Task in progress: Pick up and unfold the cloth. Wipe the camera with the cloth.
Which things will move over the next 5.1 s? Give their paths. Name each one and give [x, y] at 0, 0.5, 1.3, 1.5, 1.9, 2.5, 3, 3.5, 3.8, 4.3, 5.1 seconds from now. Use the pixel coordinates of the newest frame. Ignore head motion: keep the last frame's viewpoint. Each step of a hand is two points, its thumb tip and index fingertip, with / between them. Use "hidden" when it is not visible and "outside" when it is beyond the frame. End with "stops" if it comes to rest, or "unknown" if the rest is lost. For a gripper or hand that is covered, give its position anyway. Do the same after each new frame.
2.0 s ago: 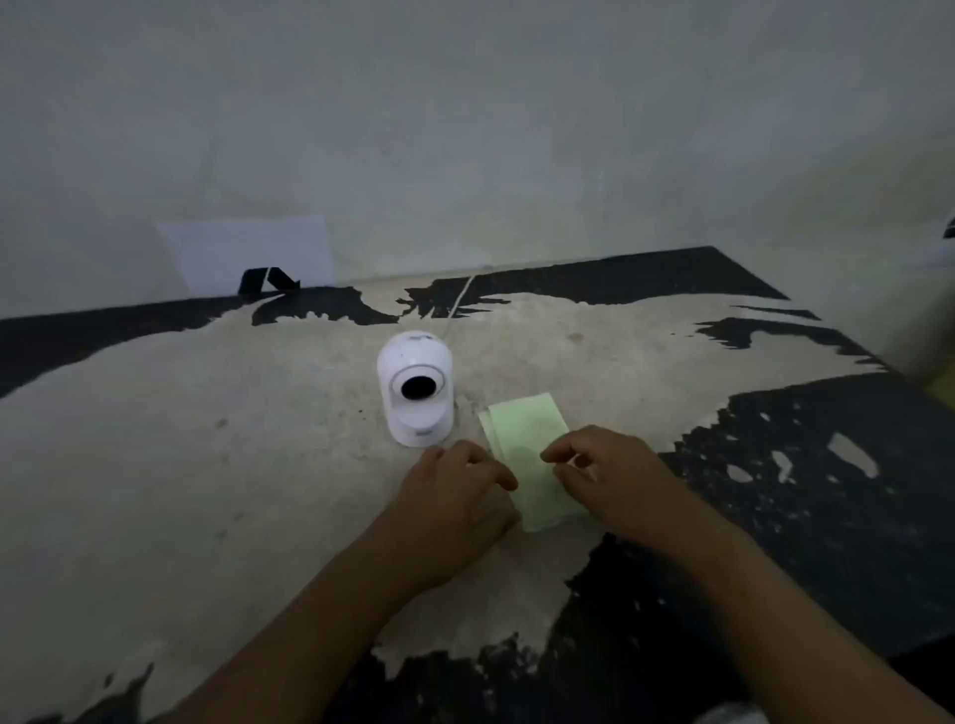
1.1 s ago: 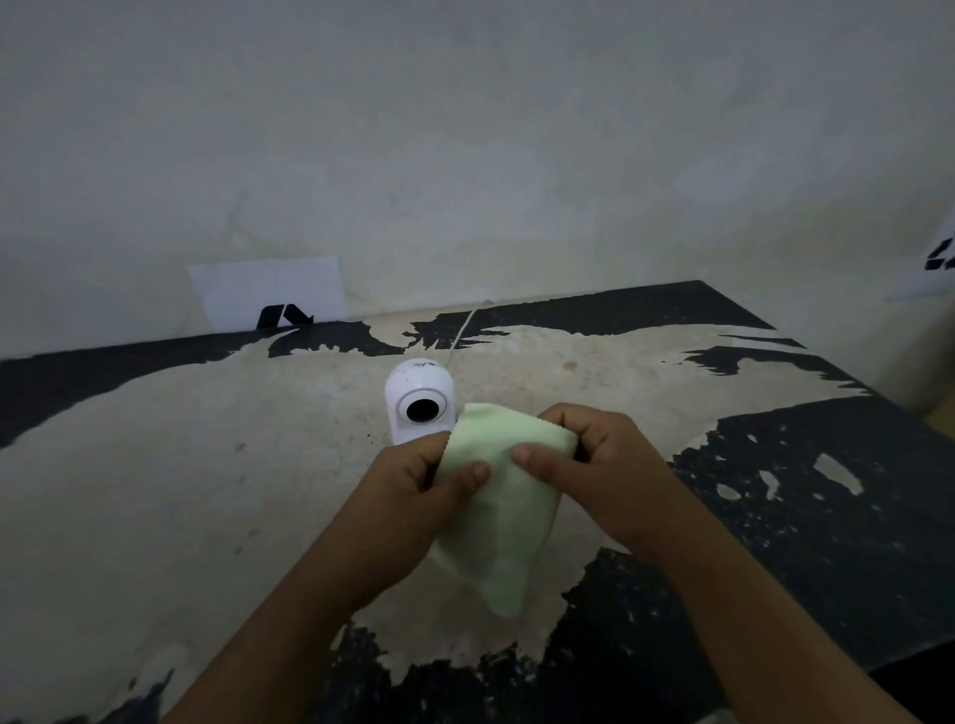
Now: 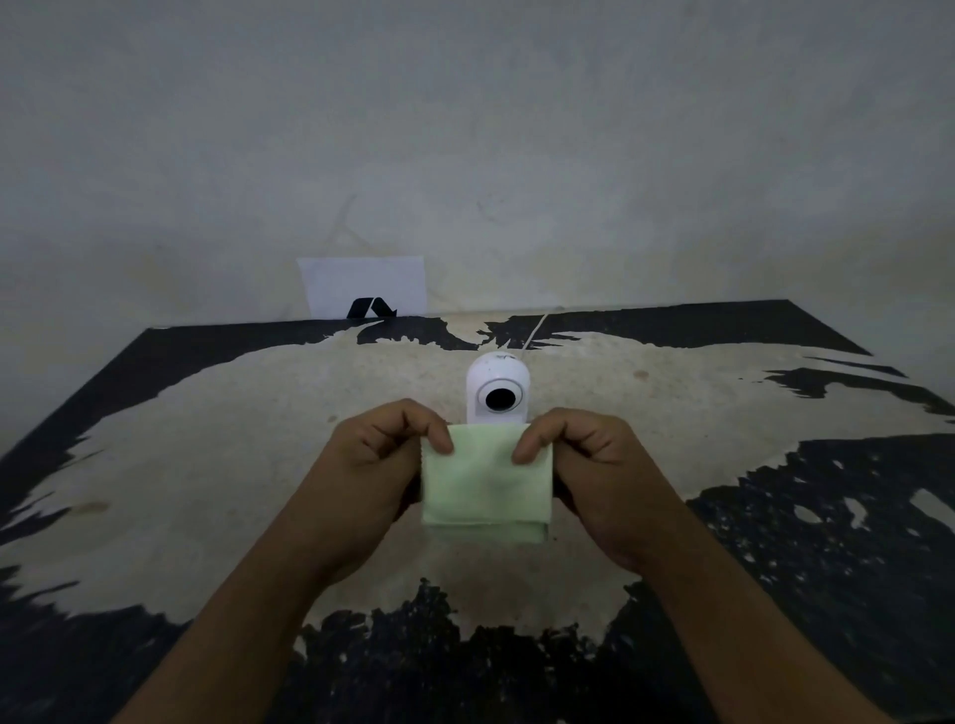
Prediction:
light green cloth: [486, 481] [495, 469] [532, 410] [523, 374] [527, 386] [520, 374] [512, 464] [424, 426] [453, 408] [469, 380] [466, 402]
left hand: [430, 434]/[455, 452] [450, 420]/[480, 450] [512, 446]/[476, 388] [509, 444]/[475, 385] [509, 445]/[476, 384] [507, 446]/[474, 384] [473, 436]/[458, 383] [426, 411]/[426, 419] [456, 403]/[467, 405] [495, 393]/[483, 369] [486, 395]/[482, 370]
right hand: [532, 441]/[511, 460] [510, 447]/[485, 438] [517, 409]/[522, 382] [520, 395]/[530, 358] [522, 404]/[532, 360] [520, 399]/[528, 357] [537, 445]/[508, 444] [528, 390]/[529, 375] [516, 373]/[510, 362] stops

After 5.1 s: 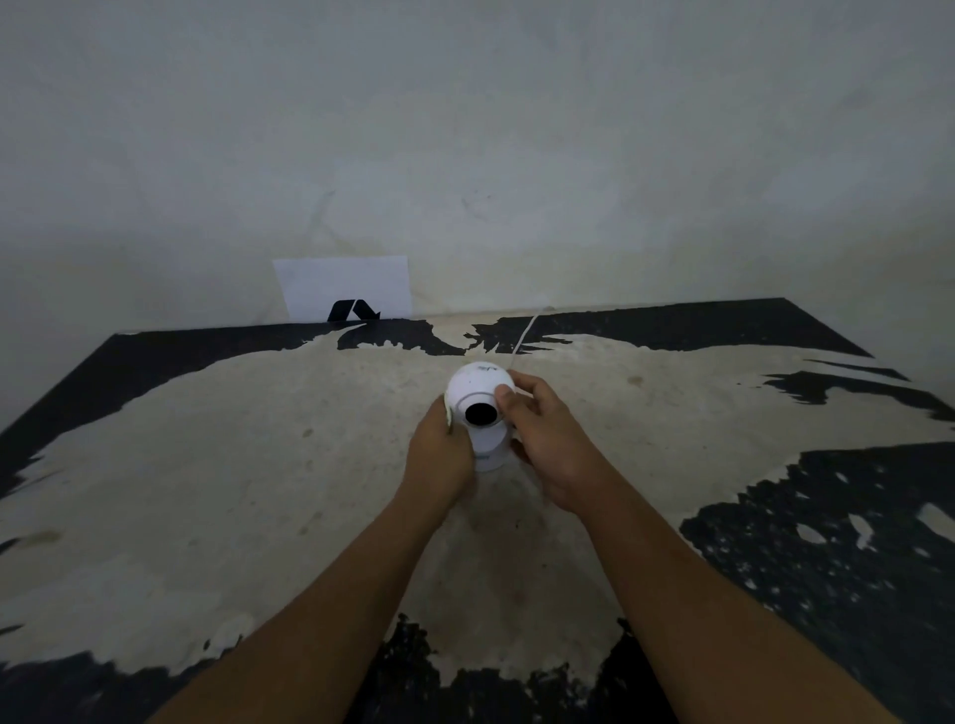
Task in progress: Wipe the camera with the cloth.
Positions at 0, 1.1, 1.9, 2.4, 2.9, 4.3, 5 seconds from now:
light green cloth: [449, 415] [498, 388] [460, 383] hidden hidden [480, 475] [518, 464]
left hand: [470, 409]/[466, 382] [465, 380]/[471, 367] [494, 456]/[452, 404] [485, 440]/[456, 403] [487, 450]/[452, 401] [460, 452]/[460, 462] [508, 429]/[456, 403]
right hand: [498, 385]/[498, 376] [508, 382]/[518, 390] [427, 388]/[443, 378] [403, 396]/[441, 380] [448, 385]/[492, 360] [495, 420]/[490, 421] [491, 364]/[486, 361]

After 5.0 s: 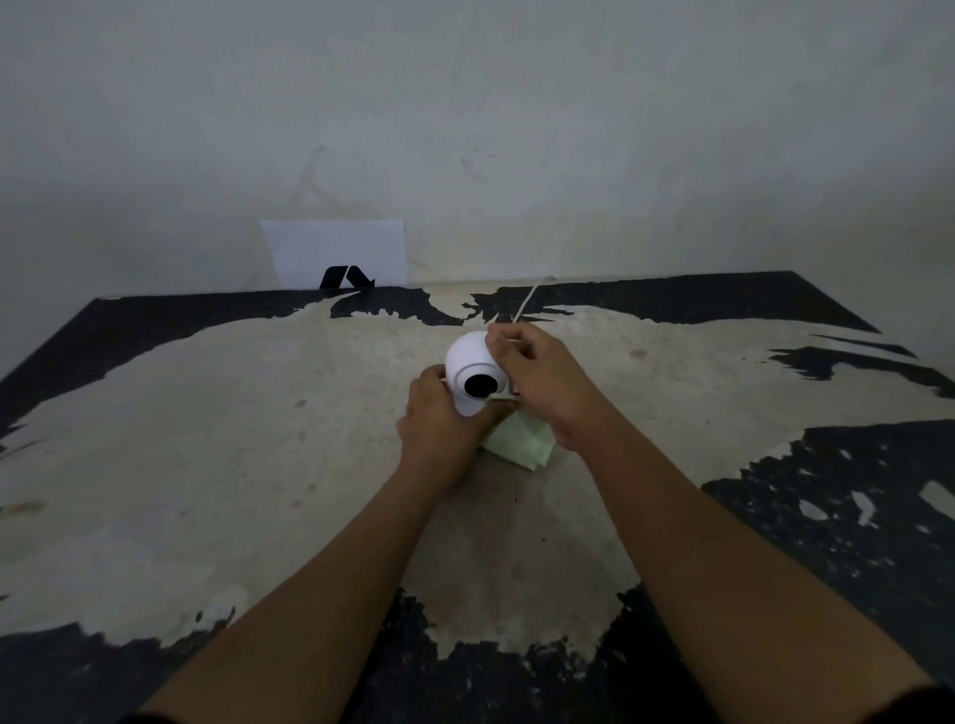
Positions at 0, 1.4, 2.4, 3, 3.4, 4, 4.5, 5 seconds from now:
light green cloth: [518, 437] [489, 442] [458, 453] [500, 438] [463, 439] [510, 439] [460, 434] [480, 446]
left hand: [509, 401]/[455, 375] [471, 400]/[450, 378] [448, 420]/[440, 421] [431, 375]/[445, 351] [444, 347]/[463, 330] stops
right hand: [493, 333]/[487, 331] [490, 334]/[482, 331] [494, 333]/[492, 329] [511, 434]/[520, 438] [459, 425]/[505, 372] [506, 416]/[525, 377] [451, 424]/[501, 389] [476, 433]/[501, 387]

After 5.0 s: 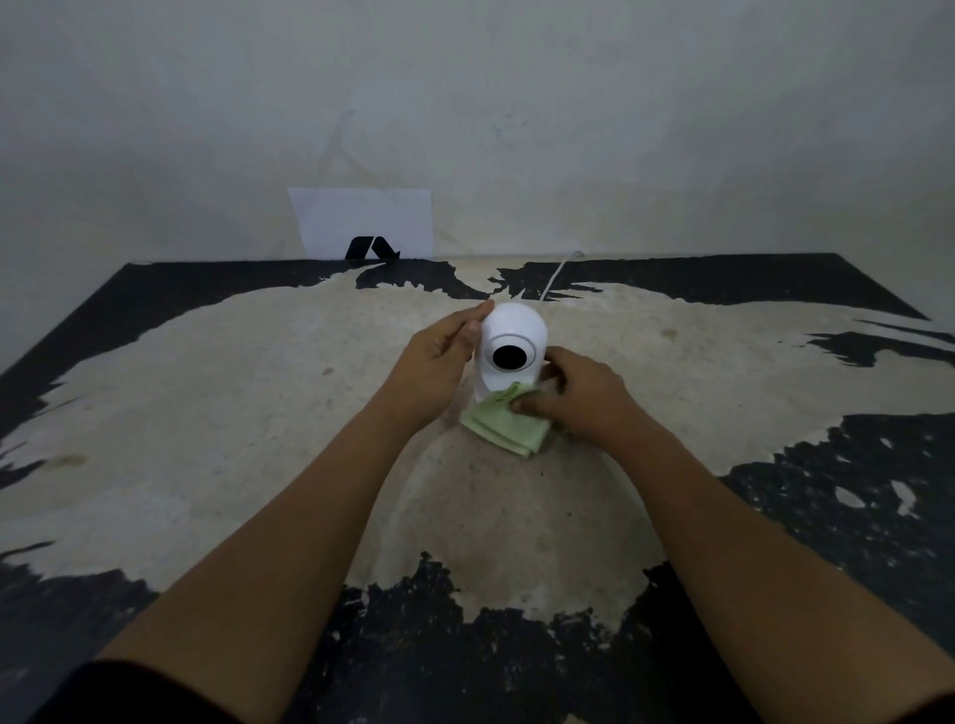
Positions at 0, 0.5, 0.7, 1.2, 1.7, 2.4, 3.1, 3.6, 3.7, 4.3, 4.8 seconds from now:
light green cloth: [506, 419] [467, 408] [480, 417] [542, 393] [500, 364] [539, 374] [521, 371] [519, 369] [522, 358] [512, 393] [525, 340]
left hand: [476, 324]/[490, 303] [473, 325]/[489, 305] [472, 325]/[488, 304] [478, 324]/[490, 299] [478, 361]/[473, 359] [530, 366]/[488, 319] [504, 355]/[486, 328] [506, 356]/[483, 329] [503, 345]/[484, 329] [514, 372]/[483, 319] [499, 330]/[502, 324]
right hand: [503, 406]/[529, 362] [472, 394]/[559, 345] [491, 413]/[533, 365] [546, 378]/[550, 387] [557, 293]/[544, 297] [532, 305]/[522, 304] [533, 307]/[522, 304] [535, 307]/[523, 304] [535, 307]/[523, 306] [535, 309]/[523, 308] [541, 300]/[528, 303]

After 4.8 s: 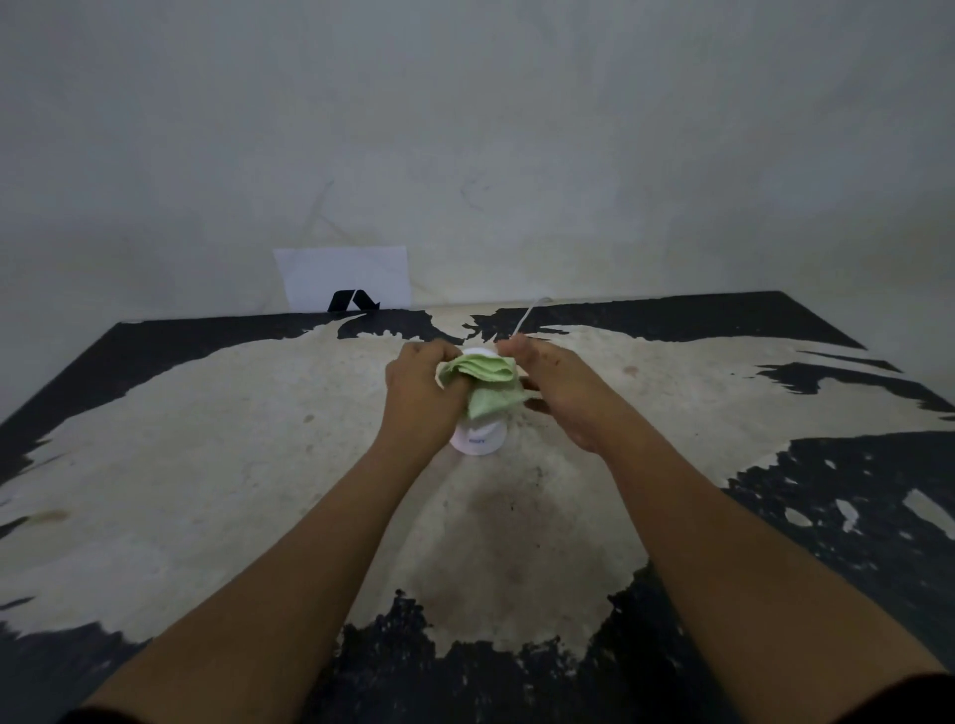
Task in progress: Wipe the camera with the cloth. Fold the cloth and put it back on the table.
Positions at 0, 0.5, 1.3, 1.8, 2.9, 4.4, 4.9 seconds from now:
light green cloth: [488, 382] [527, 294] [509, 362] [477, 349] [438, 456] [571, 476] [643, 483]
left hand: [464, 374]/[467, 369] [451, 341]/[443, 333] [458, 359]/[436, 326] [458, 359]/[473, 337] [420, 426]/[440, 425] [540, 414]/[553, 413] [630, 531]/[605, 530]
right hand: [499, 346]/[490, 349] [536, 299]/[545, 300] [509, 335]/[472, 368] [507, 307]/[504, 309] [498, 351]/[505, 350] [617, 479]/[617, 467] [607, 420]/[607, 412]

